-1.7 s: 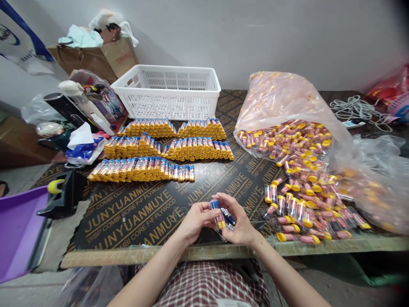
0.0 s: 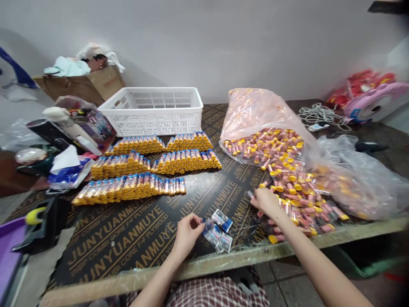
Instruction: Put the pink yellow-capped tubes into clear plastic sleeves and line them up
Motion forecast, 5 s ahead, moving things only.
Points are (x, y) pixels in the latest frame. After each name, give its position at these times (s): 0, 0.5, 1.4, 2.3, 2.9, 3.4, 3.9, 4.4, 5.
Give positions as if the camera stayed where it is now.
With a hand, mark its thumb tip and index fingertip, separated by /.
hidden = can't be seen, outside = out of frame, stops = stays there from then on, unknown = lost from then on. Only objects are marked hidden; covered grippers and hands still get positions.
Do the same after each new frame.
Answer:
pink yellow-capped tube: (252, 197) (216, 219) (196, 229) (204, 234) (206, 233) (208, 155) hidden hidden hidden
clear sleeve with blue top: (207, 224) (191, 215) (184, 215) (202, 227) (203, 225) (207, 152) hidden hidden hidden
pink yellow-capped tube: hidden hidden hidden hidden hidden hidden hidden (260, 197) (202, 218)
clear sleeve with blue top: hidden hidden hidden hidden hidden hidden (217, 224) (195, 217) (179, 216)
left hand: (256, 223)/(252, 226) (243, 205)/(243, 206) (245, 203)/(243, 203) (259, 214)/(261, 218) (257, 212)/(260, 216) (259, 234)/(255, 232) (253, 228)/(253, 232) (250, 213)/(245, 210) (233, 200)/(233, 205)
right hand: (305, 197)/(308, 197) (270, 214)/(270, 210) (261, 229)/(251, 219) (265, 233)/(253, 203) (265, 232)/(254, 200) (261, 155)/(254, 139) (294, 166)/(288, 159) (306, 180)/(300, 176) (266, 219)/(259, 209)

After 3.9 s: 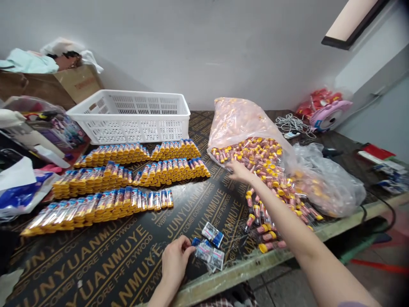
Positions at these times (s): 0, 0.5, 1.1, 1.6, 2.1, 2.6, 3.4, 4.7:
pink yellow-capped tube: hidden (248, 212) (176, 259) (167, 275) (180, 280) (177, 280) (150, 218) (154, 217)
clear sleeve with blue top: (201, 247) (169, 249) (147, 252) (155, 259) (177, 269) (174, 271) (150, 215) (154, 214)
pink yellow-capped tube: hidden hidden (241, 225) (241, 225) (241, 225) (241, 225) hidden (242, 210)
left hand: (243, 246)/(242, 250) (239, 231)/(233, 227) (220, 218)/(220, 223) (236, 227)/(232, 222) (249, 238)/(250, 235) (247, 237)/(248, 234) (221, 224)/(220, 221) (236, 241)/(235, 235)
right hand: (282, 174)/(276, 167) (293, 188)/(287, 184) (256, 237)/(248, 228) (253, 245)/(243, 229) (256, 255)/(244, 224) (255, 256)/(244, 221) (230, 200)/(222, 182) (290, 197)/(290, 186)

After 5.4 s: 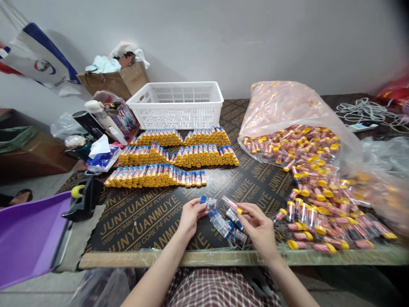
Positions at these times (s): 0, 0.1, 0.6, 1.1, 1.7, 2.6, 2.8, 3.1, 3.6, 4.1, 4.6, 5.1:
pink yellow-capped tube: (233, 206) (230, 208) (221, 212) (216, 219) (221, 222) (215, 179) (212, 175) (222, 170) (209, 178) stops
clear sleeve with blue top: (208, 202) (207, 201) (206, 204) (212, 209) (220, 216) (214, 176) (211, 172) (221, 168) (209, 176) stops
pink yellow-capped tube: (281, 215) (281, 215) (281, 215) (281, 215) (281, 215) (281, 215) (281, 215) (281, 215) (277, 211) (230, 208) (216, 215) (217, 218)
clear sleeve with blue top: hidden hidden hidden hidden hidden hidden hidden (222, 202) (210, 209) (204, 202) (203, 206) (212, 211)
left hand: (260, 201)/(257, 199) (258, 198)/(256, 199) (253, 195)/(253, 200) (271, 212)/(270, 208) (275, 215)/(277, 216) (265, 217)/(259, 213) (261, 214)/(258, 215) (258, 208)/(256, 209) (258, 209)/(256, 203) (257, 196)/(255, 198) (254, 194)/(253, 198) (272, 211)/(273, 209)
right hand: (292, 213)/(289, 205) (290, 215)/(286, 207) (282, 222)/(276, 210) (278, 222)/(274, 201) (281, 231)/(269, 201) (268, 185)/(261, 166) (263, 181)/(257, 164) (268, 183)/(263, 164) (339, 214)/(331, 210) (286, 209)/(285, 201) (278, 220)/(272, 209) (277, 222)/(273, 195)

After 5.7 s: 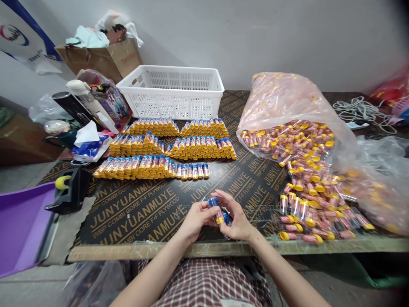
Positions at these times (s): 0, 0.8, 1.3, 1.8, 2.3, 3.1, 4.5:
pink yellow-capped tube: (218, 214) (211, 166) stops
clear sleeve with blue top: (216, 207) (211, 163) (212, 167) stops
pink yellow-capped tube: hidden hidden hidden (271, 179) (229, 185) (212, 201) (219, 216)
clear sleeve with blue top: hidden (209, 204) (215, 191) (217, 191) (201, 185) (202, 191) (215, 208)
left hand: (272, 206)/(273, 210) (253, 201)/(247, 201) (251, 197)/(248, 202) (253, 197)/(250, 200) (253, 189)/(250, 189) (254, 190)/(252, 189) (271, 206)/(273, 213)
right hand: (274, 221)/(269, 191) (267, 173)/(261, 156) (298, 177)/(295, 163) (329, 194)/(326, 187) (288, 198)/(284, 190) (273, 211)/(264, 204) (276, 223)/(271, 192)

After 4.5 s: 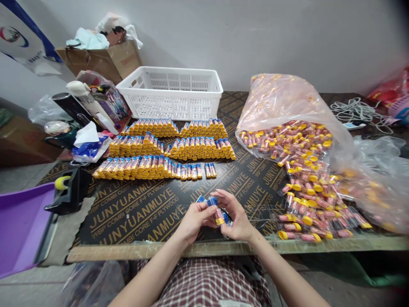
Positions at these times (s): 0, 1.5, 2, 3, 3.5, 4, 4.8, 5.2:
pink yellow-capped tube: (218, 215) (220, 168) stops
clear sleeve with blue top: (215, 207) (219, 166) stops
pink yellow-capped tube: hidden (276, 181) (224, 205) (223, 206) (209, 206) (212, 215) (211, 207) (205, 166)
clear sleeve with blue top: hidden (206, 191) (198, 195) (198, 195) (198, 196) (210, 207) (209, 201) (204, 163)
left hand: (270, 206)/(272, 213) (255, 193)/(250, 193) (250, 187)/(249, 192) (249, 188)/(248, 192) (251, 189)/(250, 190) (266, 201)/(266, 206) (260, 196)/(260, 200) (252, 200)/(250, 199)
right hand: (275, 223)/(270, 191) (332, 187)/(329, 188) (270, 205)/(273, 195) (277, 204)/(272, 197) (268, 211)/(262, 201) (270, 218)/(265, 191) (268, 207)/(261, 181) (258, 172)/(252, 154)

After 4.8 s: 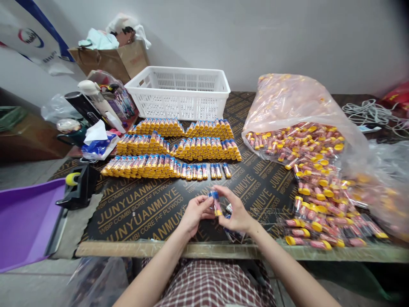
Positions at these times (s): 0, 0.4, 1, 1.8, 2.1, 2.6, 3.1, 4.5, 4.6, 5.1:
pink yellow-capped tube: (217, 206) (211, 165) hidden hidden hidden hidden hidden hidden hidden hidden
clear sleeve with blue top: (215, 200) (210, 162) hidden hidden hidden hidden hidden hidden hidden hidden
pink yellow-capped tube: hidden hidden hidden (236, 201) (229, 203) (214, 204) (221, 214) hidden hidden hidden
clear sleeve with blue top: hidden (212, 201) (214, 195) (210, 192) (206, 192) (206, 193) (219, 207) hidden hidden hidden
left hand: (266, 197)/(266, 200) (256, 200)/(255, 200) (259, 201)/(255, 200) (259, 189)/(257, 194) (254, 188)/(253, 193) (261, 192)/(257, 190) (275, 203)/(276, 206) (253, 197)/(252, 200) (255, 198)/(253, 200) (258, 202)/(257, 203)
right hand: (274, 208)/(267, 182) (263, 173)/(258, 154) (351, 207)/(340, 200) (289, 205)/(287, 193) (282, 207)/(281, 197) (275, 214)/(272, 209) (279, 222)/(272, 193) (301, 175)/(300, 157) (325, 178)/(326, 168) (336, 191)/(338, 192)

